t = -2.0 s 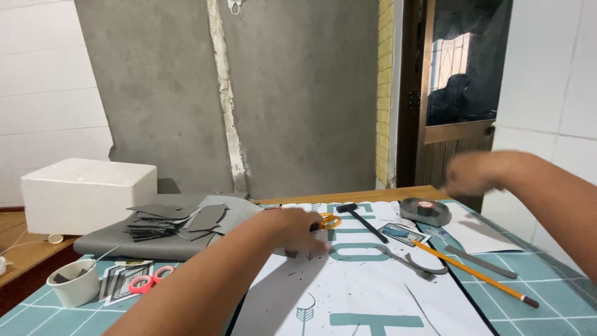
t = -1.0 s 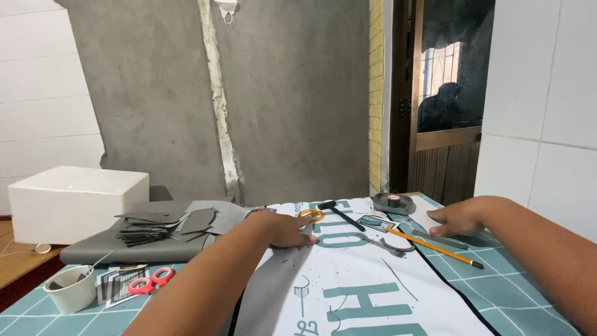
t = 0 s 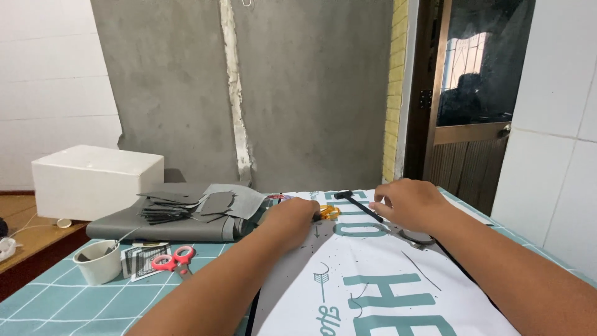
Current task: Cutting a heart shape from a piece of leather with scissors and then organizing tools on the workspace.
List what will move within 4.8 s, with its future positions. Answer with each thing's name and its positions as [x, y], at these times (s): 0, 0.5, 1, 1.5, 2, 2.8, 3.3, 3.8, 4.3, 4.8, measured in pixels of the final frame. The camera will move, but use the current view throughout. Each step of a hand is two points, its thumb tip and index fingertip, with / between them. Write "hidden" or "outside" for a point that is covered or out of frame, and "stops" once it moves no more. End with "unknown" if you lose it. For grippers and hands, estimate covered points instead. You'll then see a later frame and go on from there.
orange-handled scissors: [323, 214] [292, 189] [303, 215] [303, 217] [303, 221] [305, 207] [294, 197] [344, 194] [299, 120] [255, 192]
transparent blue ruler: hidden hidden [308, 206] [308, 206] [308, 206] [308, 206] [308, 206] [360, 206] [350, 185] [378, 206]
small black hammer: [359, 205] [359, 205] [359, 205] [359, 205] [359, 205] [365, 209] [388, 201] [405, 207] [423, 214] hidden
yellow pencil: [477, 244] [477, 244] [477, 244] [455, 240] [475, 248] [465, 240] [461, 236] [461, 236] [461, 236] hidden
curved gray leather strip: [410, 239] [421, 240] [436, 247] [447, 252] stops
left hand: [304, 224]/[316, 215] [287, 205]/[283, 202] [295, 226]/[285, 220] [289, 224]/[280, 213] [283, 228]/[283, 217] [286, 219]/[302, 195] [275, 219]/[287, 185] [324, 211]/[334, 173] [282, 140]/[284, 124] [246, 199]/[246, 199]
right hand: [376, 204]/[377, 204] [385, 225]/[382, 220] [403, 219]/[415, 227] [417, 227]/[432, 227] [424, 221]/[436, 226] [384, 223]/[387, 213] [414, 199]/[418, 206] [364, 208]/[362, 175] [402, 179]/[392, 180] [396, 203]/[395, 212]

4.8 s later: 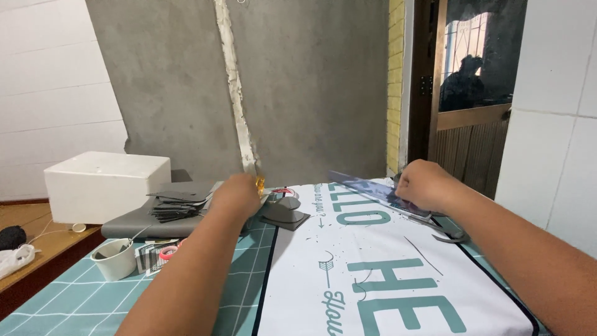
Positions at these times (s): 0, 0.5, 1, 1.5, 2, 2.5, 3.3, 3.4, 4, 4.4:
orange-handled scissors: [258, 187] [276, 204] [279, 206] [279, 205] [280, 206] [280, 206] hidden hidden hidden hidden
transparent blue ruler: [379, 194] [401, 201] [396, 201] [383, 203] [396, 202] [384, 206] [363, 218] [371, 209] [314, 247] [346, 236]
left hand: [251, 195]/[251, 195] [260, 199]/[259, 207] [263, 202]/[262, 206] [264, 210]/[264, 209] [264, 209]/[264, 207] [264, 211]/[265, 210] [302, 207]/[287, 199] [302, 210]/[288, 198] [281, 208]/[276, 200] [285, 211]/[277, 204]
right hand: [399, 192]/[399, 201] [417, 213]/[424, 220] [419, 206]/[420, 212] [417, 208]/[416, 213] [422, 208]/[422, 211] [413, 210]/[413, 215] [392, 224]/[391, 226] [391, 215]/[394, 219] [309, 232]/[311, 218] [339, 251]/[340, 239]

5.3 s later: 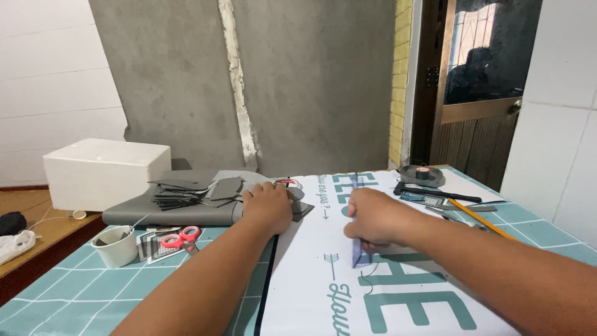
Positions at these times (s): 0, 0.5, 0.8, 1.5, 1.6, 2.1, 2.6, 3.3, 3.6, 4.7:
transparent blue ruler: [357, 224] [324, 236] [364, 229] [336, 234] [350, 231] [353, 241] [378, 223] [360, 314] [356, 303] [338, 183]
thin leather trimmings: [427, 247] [427, 247] hidden hidden hidden hidden [403, 247] [393, 237] stops
left hand: [288, 201]/[278, 193] [288, 198]/[280, 191] [287, 198]/[280, 191] [287, 200]/[279, 193] [286, 201]/[279, 192] [289, 199]/[280, 192] [290, 199]/[280, 190] [237, 143]/[248, 148] [234, 153]/[239, 159] [235, 153]/[235, 162]
right hand: [354, 231]/[354, 224] [323, 254]/[321, 236] [367, 250]/[363, 234] [329, 255]/[328, 242] [348, 250]/[344, 235] [358, 258]/[352, 240] [385, 232]/[372, 208] [469, 299]/[455, 297] [461, 292]/[459, 294] [405, 191]/[402, 188]

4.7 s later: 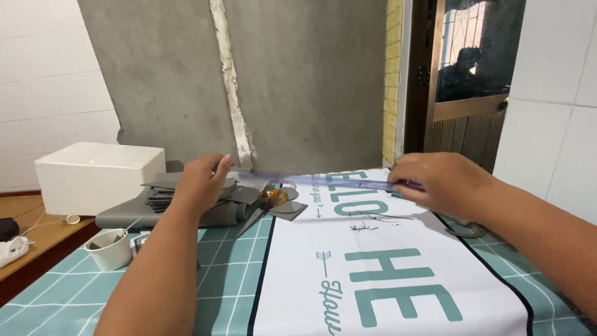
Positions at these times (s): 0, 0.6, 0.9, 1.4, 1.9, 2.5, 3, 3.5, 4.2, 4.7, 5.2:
transparent blue ruler: [331, 182] [358, 197] [354, 205] [364, 207] [372, 209] [350, 214] [324, 214] [344, 212] [336, 214] [311, 218] [344, 212]
thin leather trimmings: [369, 224] [369, 224] [366, 224] [366, 226] [365, 225] [349, 232] hidden hidden hidden hidden hidden
left hand: [228, 154]/[229, 163] [235, 157]/[236, 166] [237, 159]/[236, 167] [237, 160]/[236, 170] [239, 163]/[238, 174] [239, 162]/[239, 175] [241, 163]/[240, 177] [241, 166]/[241, 178] [242, 166]/[241, 179] [245, 171]/[244, 181] [274, 214]/[264, 186]
right hand: [397, 188]/[394, 185] [402, 206]/[399, 207] [398, 218]/[393, 217] [396, 215]/[400, 217] [390, 216]/[396, 221] [357, 215]/[365, 221] [326, 228]/[338, 231] [348, 223]/[360, 220] [338, 224]/[348, 233] [311, 232]/[321, 240] [342, 217]/[353, 217]

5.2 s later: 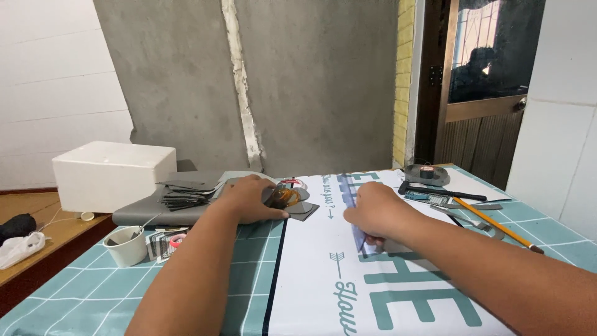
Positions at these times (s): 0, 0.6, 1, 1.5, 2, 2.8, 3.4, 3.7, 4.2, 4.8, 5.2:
transparent blue ruler: [354, 212] [322, 204] [329, 208] [342, 212] [389, 183] [387, 166] [346, 124] [363, 132] [375, 149] [350, 161] [402, 132]
left hand: [284, 213]/[274, 186] [286, 210]/[278, 187] [286, 210]/[277, 189] [285, 210]/[276, 190] [284, 209]/[276, 189] [299, 206]/[293, 185] [314, 210]/[308, 192] [311, 208]/[308, 195] [312, 211]/[307, 196] [313, 212]/[308, 196] [306, 211]/[307, 198]
right hand: [352, 217]/[363, 217] [332, 220]/[335, 222] [335, 216]/[333, 223] [345, 218]/[343, 229] [395, 181]/[388, 177] [403, 197]/[381, 180] [345, 141]/[342, 155] [348, 159]/[339, 161] [359, 178]/[356, 181] [334, 188]/[332, 190] [357, 165]/[366, 160]

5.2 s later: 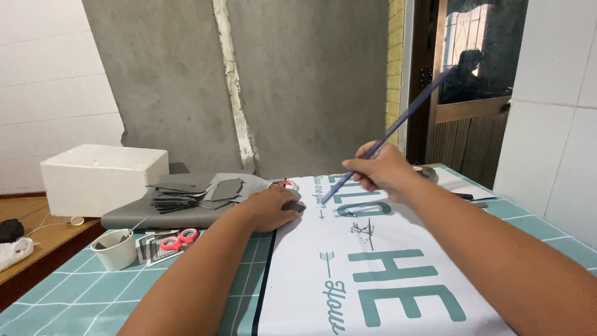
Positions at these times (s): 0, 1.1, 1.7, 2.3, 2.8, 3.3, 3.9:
transparent blue ruler: [390, 133] [391, 130] [375, 122] [377, 127] [406, 115] [385, 129] [369, 124]
right hand: [346, 166]/[355, 160] [349, 164]/[349, 168] [347, 165]/[359, 171] [344, 165]/[358, 173] [378, 149]/[415, 149] [371, 167]/[404, 158] [354, 158]/[363, 183]

